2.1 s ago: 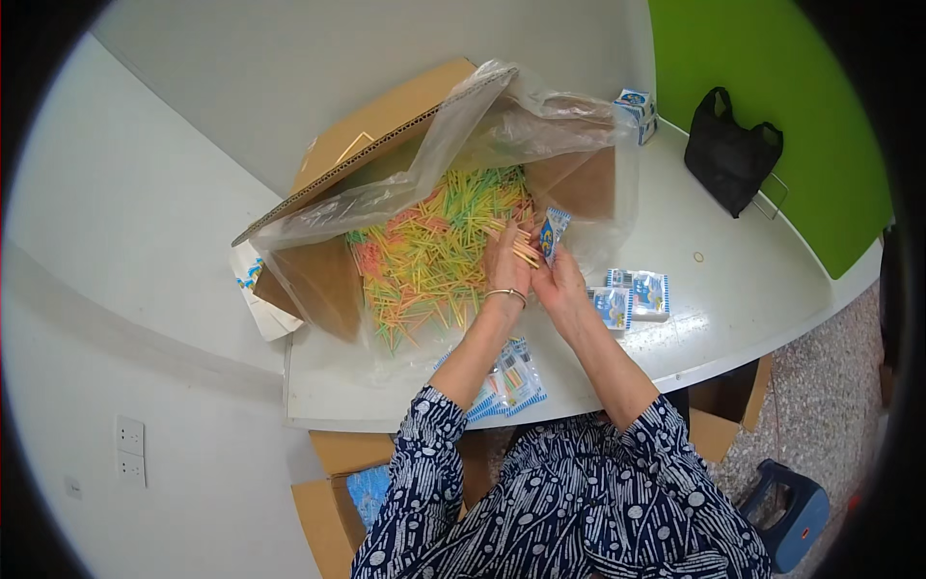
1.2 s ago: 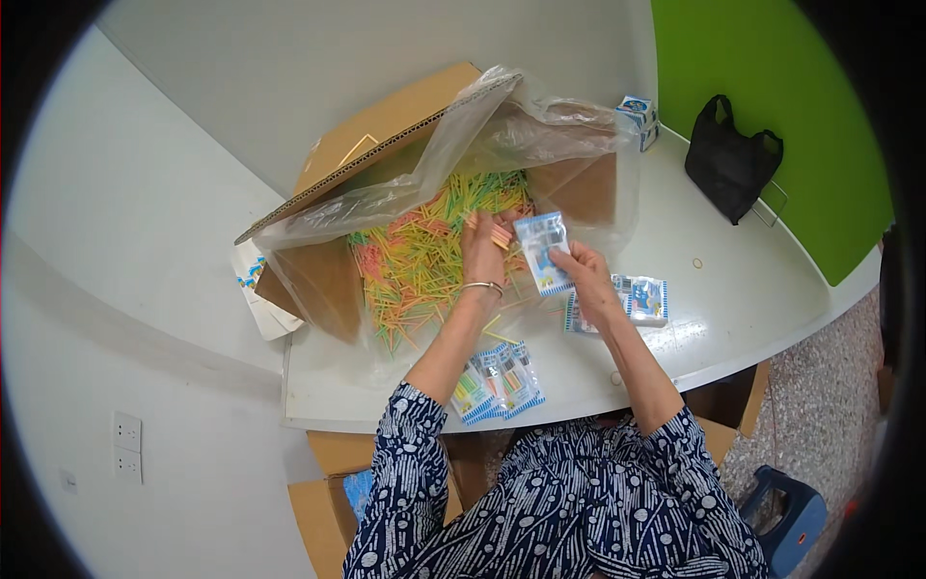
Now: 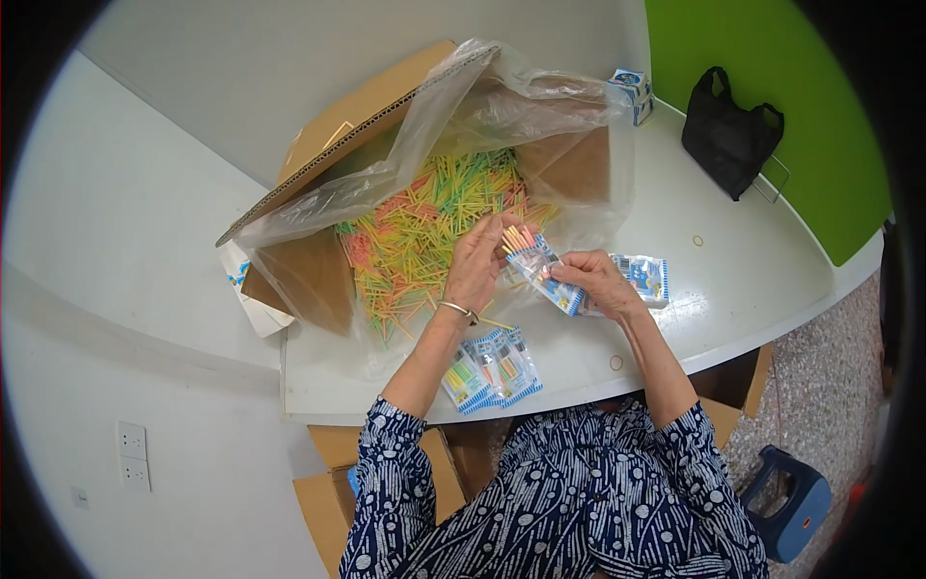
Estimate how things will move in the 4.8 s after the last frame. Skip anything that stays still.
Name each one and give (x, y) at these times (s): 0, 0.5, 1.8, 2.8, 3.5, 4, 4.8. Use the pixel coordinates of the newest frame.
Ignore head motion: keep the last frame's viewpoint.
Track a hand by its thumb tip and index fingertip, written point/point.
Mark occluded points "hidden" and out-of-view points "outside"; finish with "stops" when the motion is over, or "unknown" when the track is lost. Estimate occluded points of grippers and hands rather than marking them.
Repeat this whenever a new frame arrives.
blue-edged clear packet: (548, 278) (538, 268) (505, 328) (458, 375) stops
blue-edged clear packet: hidden hidden hidden (584, 282) (570, 296) (557, 309) (536, 316)
bunch of orange-pink sticks: (518, 242) (541, 272) (508, 336) hidden hidden hidden (457, 380)
left hand: (498, 219)/(518, 219) (475, 201)/(469, 187) (500, 315)/(502, 299) (542, 303)/(536, 274) (554, 297)/(555, 290) (539, 300)/(540, 290) (517, 242)/(515, 223)
right hand: (555, 271)/(547, 276) (551, 265)/(541, 264) (562, 311)/(566, 294) (594, 284)/(597, 268) (573, 299)/(576, 290) (564, 309)/(571, 306) (538, 313)/(540, 306)

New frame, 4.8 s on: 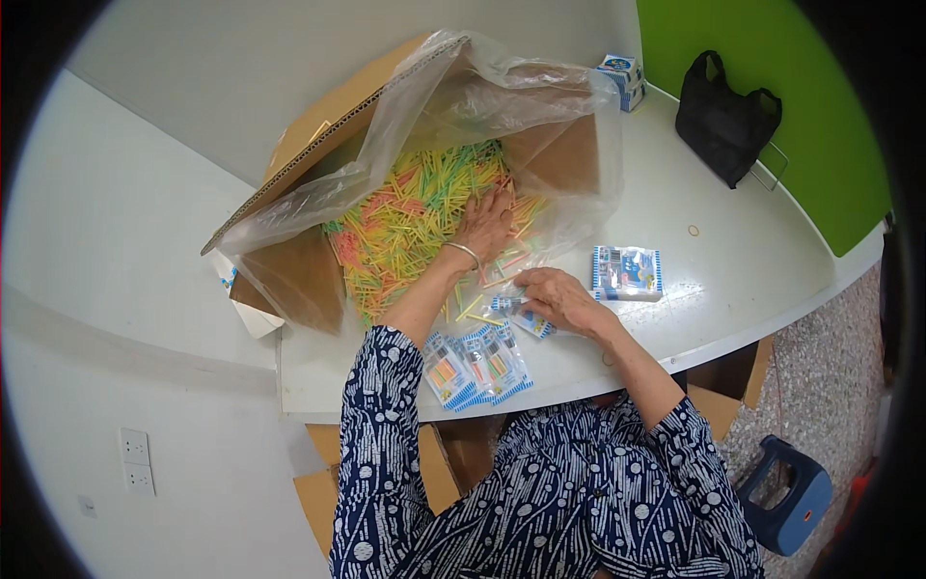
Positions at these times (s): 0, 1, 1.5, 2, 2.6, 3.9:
blue-edged clear packet: (524, 313) (510, 288) (520, 268) (522, 227) (499, 262) (513, 291)
bunch of orange-pink sticks: hidden (427, 197) (415, 195) (475, 229) (441, 208) (515, 289)
left hand: (507, 236)/(504, 216) (444, 190)/(449, 192) (431, 189)/(432, 194) (468, 200)/(480, 202) (429, 183)/(445, 185) (511, 262)/(513, 236)
right hand: (528, 308)/(531, 301) (525, 277)/(521, 275) (531, 263)/(528, 277) (525, 225)/(513, 226) (515, 254)/(506, 259) (524, 274)/(511, 277)

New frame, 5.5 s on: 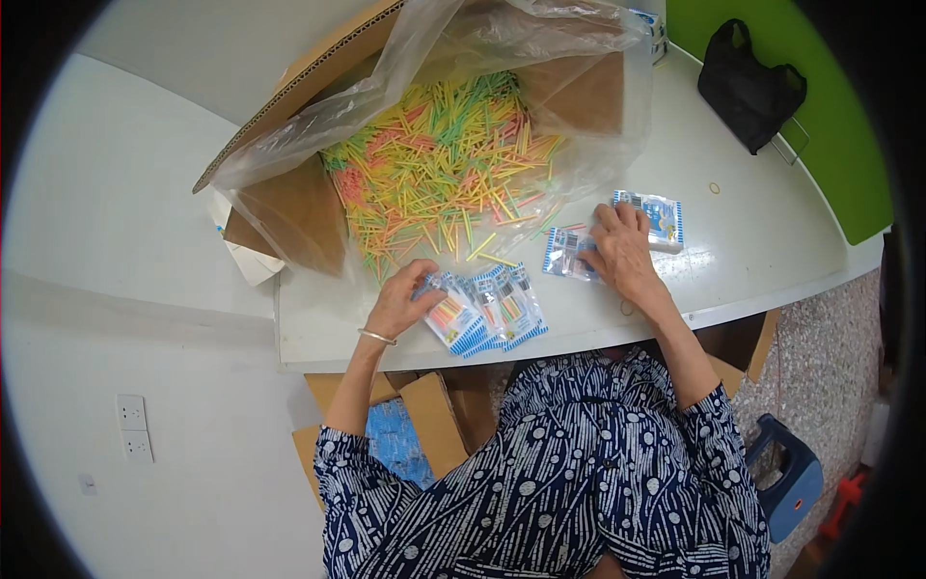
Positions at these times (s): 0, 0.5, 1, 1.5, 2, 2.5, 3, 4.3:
blue-edged clear packet: (451, 313) (439, 327) stops
blue-edged clear packet: (574, 256) (546, 247) (548, 239) (556, 261) (549, 253) (550, 255) (548, 257) (557, 252)
left hand: (442, 297)/(435, 272) (533, 251)/(531, 229) (535, 233)/(524, 215) (544, 248)/(542, 243) (527, 189)/(523, 185) (549, 156)/(527, 130) (541, 155)/(526, 140) (483, 126)/(470, 124)
right hand: (592, 253)/(598, 232) (564, 238)/(568, 240) (591, 218)/(588, 210) (567, 256)/(570, 254) (569, 253)/(582, 259) (561, 261)/(576, 266) (557, 264)/(573, 267) (567, 244)/(577, 258)

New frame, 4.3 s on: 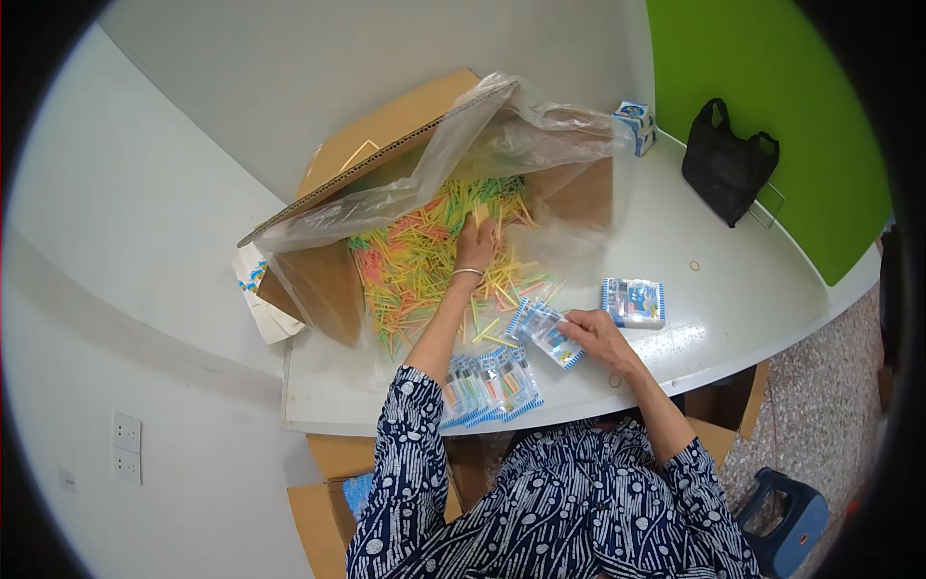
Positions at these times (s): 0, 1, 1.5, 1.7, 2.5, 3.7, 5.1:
blue-edged clear packet: (551, 333) (523, 267) (545, 312) (547, 315) (539, 304) (554, 307) (536, 338)
bunch of yellow sticks: (480, 214) (468, 242) (506, 259) (511, 264) (541, 309) (556, 313) (536, 347)
left hand: (490, 218)/(479, 216) (465, 219)/(480, 226) (514, 244)/(540, 258) (522, 252)/(545, 267) (540, 284)/(533, 263) (470, 330)/(470, 326) (510, 296)/(501, 271)
right hand: (560, 326)/(570, 338) (536, 265)/(530, 271) (557, 307)/(547, 312) (558, 313)/(549, 317) (552, 304)/(540, 302) (559, 316)/(551, 320) (542, 349)/(534, 349)

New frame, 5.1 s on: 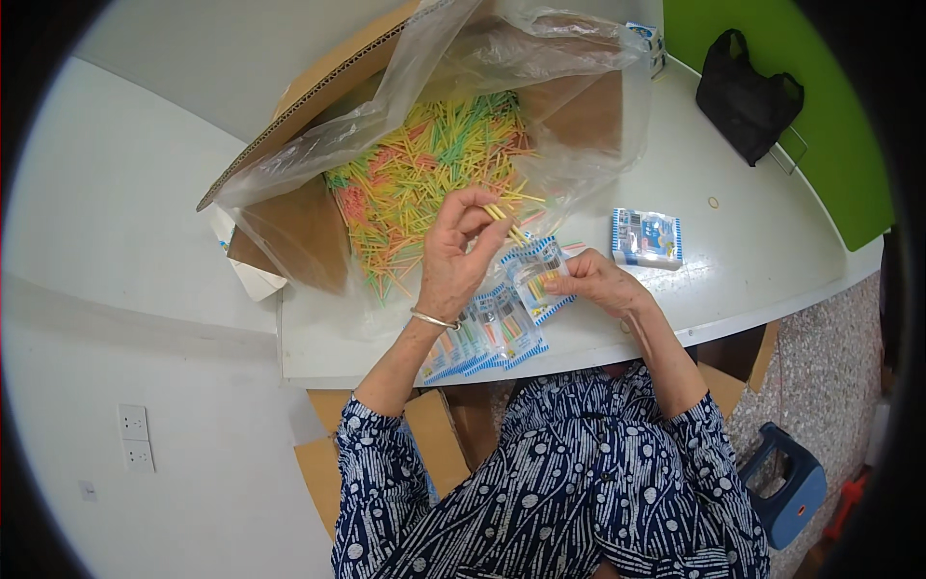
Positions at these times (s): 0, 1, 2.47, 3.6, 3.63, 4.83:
blue-edged clear packet: (540, 278) (475, 320) (427, 348) stops
blue-edged clear packet: hidden (541, 268) (546, 263) (540, 268) (539, 267) (485, 160)
bunch of yellow sticks: (540, 288) (478, 324) hidden (429, 349) stops
left hand: (508, 230)/(495, 201) (471, 301)/(469, 288) (532, 255)/(529, 248) (414, 227)/(424, 203) (414, 225)/(424, 202) (464, 204)/(475, 216)
right hand: (547, 289)/(538, 289) (549, 277)/(555, 264) (549, 264)/(554, 250) (552, 256)/(559, 264) (553, 257)/(559, 265) (493, 159)/(484, 166)

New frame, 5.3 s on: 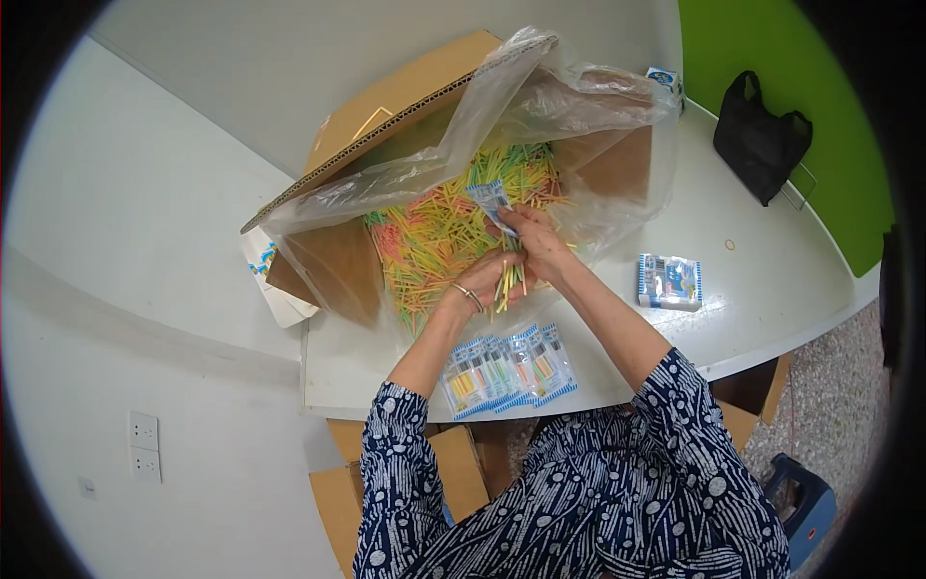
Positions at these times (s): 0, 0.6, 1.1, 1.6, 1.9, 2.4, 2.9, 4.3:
blue-edged clear packet: (495, 207) (526, 233) (541, 221) (542, 217) (529, 200) (531, 188) (548, 220) (555, 217)
bunch of green and yellow sticks: (509, 276) (495, 250) (497, 244) (474, 226) (490, 224) (497, 254) (502, 238) (522, 227)
left hand: (523, 254)/(530, 274) (485, 224)/(497, 224) (469, 222)/(486, 218) (480, 219)/(486, 218) (503, 230)/(504, 224) (509, 232)/(514, 230) (503, 215)/(510, 219) (539, 234)/(533, 216)
right hand: (500, 206)/(494, 219) (529, 235)/(518, 230) (538, 223)/(528, 220) (537, 220)/(531, 219) (528, 205)/(521, 205) (533, 188)/(522, 190) (544, 220)/(530, 217) (548, 220)/(539, 214)

